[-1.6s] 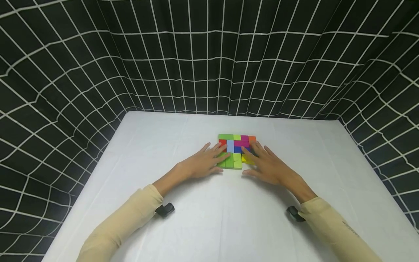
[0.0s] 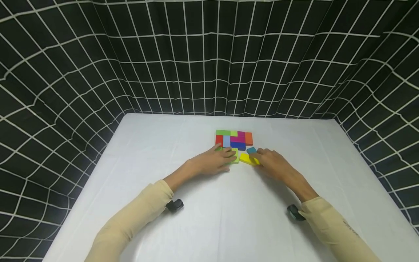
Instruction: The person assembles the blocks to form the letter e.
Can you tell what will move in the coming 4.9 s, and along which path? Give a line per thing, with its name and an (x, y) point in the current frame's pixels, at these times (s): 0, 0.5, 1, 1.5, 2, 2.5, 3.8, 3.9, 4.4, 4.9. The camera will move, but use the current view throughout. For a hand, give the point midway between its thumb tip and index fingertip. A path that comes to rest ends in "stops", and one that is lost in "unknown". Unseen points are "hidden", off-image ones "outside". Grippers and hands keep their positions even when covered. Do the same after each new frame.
long yellow block: (250, 159) (256, 169) (253, 172) (240, 181) stops
light green rectangular block: (235, 156) (240, 170) (220, 170) (220, 180) (222, 181) (222, 181) (219, 179) stops
green rectangular block: (227, 149) (227, 149) (227, 149) (227, 149) (227, 149) (227, 149) (224, 155) (225, 156) (235, 158) (247, 164)
left hand: (238, 164) (243, 175) (224, 170) (222, 181) (227, 183) (228, 183) (234, 201) (234, 201) unknown
right hand: (258, 163) (262, 171) (261, 175) (247, 183) (247, 185) (246, 185) (231, 158) (233, 160) (236, 163) (248, 170)

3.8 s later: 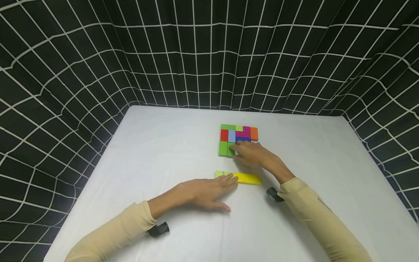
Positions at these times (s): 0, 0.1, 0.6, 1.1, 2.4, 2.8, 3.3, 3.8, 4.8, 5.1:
green rectangular block: (231, 151) (233, 152) (242, 153) (254, 160) (254, 163) (254, 164) (256, 168) stops
green rectangular block: (223, 149) (223, 149) (223, 149) (223, 149) (223, 149) (223, 149) (223, 149) (226, 153) (236, 155) (237, 156)
right hand: (236, 154) (238, 155) (241, 159) (253, 166) (254, 167) (254, 167) (246, 158) (228, 156) (235, 157) (238, 160)

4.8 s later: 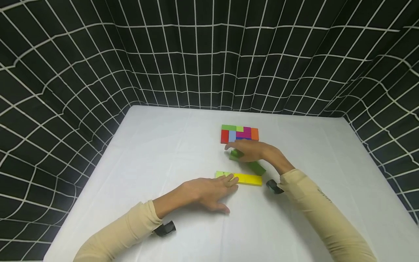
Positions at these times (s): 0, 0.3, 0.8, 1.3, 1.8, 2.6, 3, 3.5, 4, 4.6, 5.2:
right hand: (236, 157) (239, 160) (239, 161) (238, 161) (239, 161) (238, 159) (247, 156) (263, 148) (262, 141) (261, 137) (256, 132)

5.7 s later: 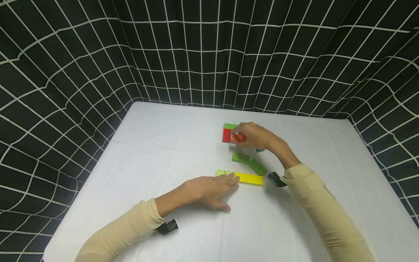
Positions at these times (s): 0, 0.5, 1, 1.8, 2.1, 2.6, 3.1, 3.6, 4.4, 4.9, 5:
orange rectangular block: (240, 137) (219, 153) (220, 156) stops
red rectangular block: (227, 135) (227, 135) (227, 135) (227, 135) (227, 135) (227, 135) (227, 135) (227, 135) (215, 142) (204, 156) (205, 160)
right hand: (238, 141) (219, 158) (221, 160) (221, 158) (232, 158) (267, 192) (264, 192) stops

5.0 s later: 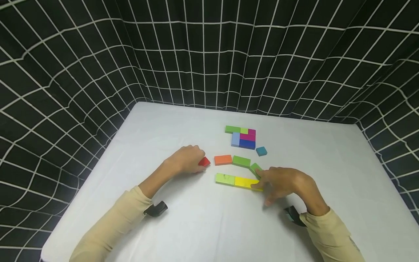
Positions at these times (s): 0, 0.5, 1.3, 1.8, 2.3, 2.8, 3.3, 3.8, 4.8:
small teal square block: (261, 151) (261, 151) (261, 151) (261, 151) (261, 151) (261, 151) (261, 154) (244, 153) (212, 176)
left hand: (206, 166) (211, 169) (212, 170) (212, 170) (213, 168) (259, 150) (268, 154) (250, 154) (219, 176)

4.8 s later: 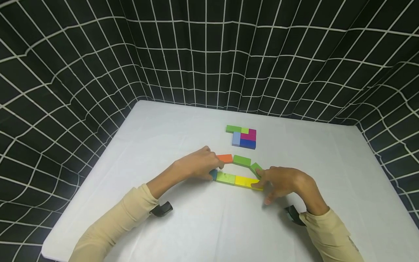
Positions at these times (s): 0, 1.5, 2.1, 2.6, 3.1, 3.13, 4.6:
green rectangular block: (234, 129) (235, 129) (223, 133) (213, 137) (194, 177) (195, 177) (196, 182)
left hand: (220, 175) (237, 141) (235, 129) (216, 139) (201, 175) (201, 176) (206, 176)

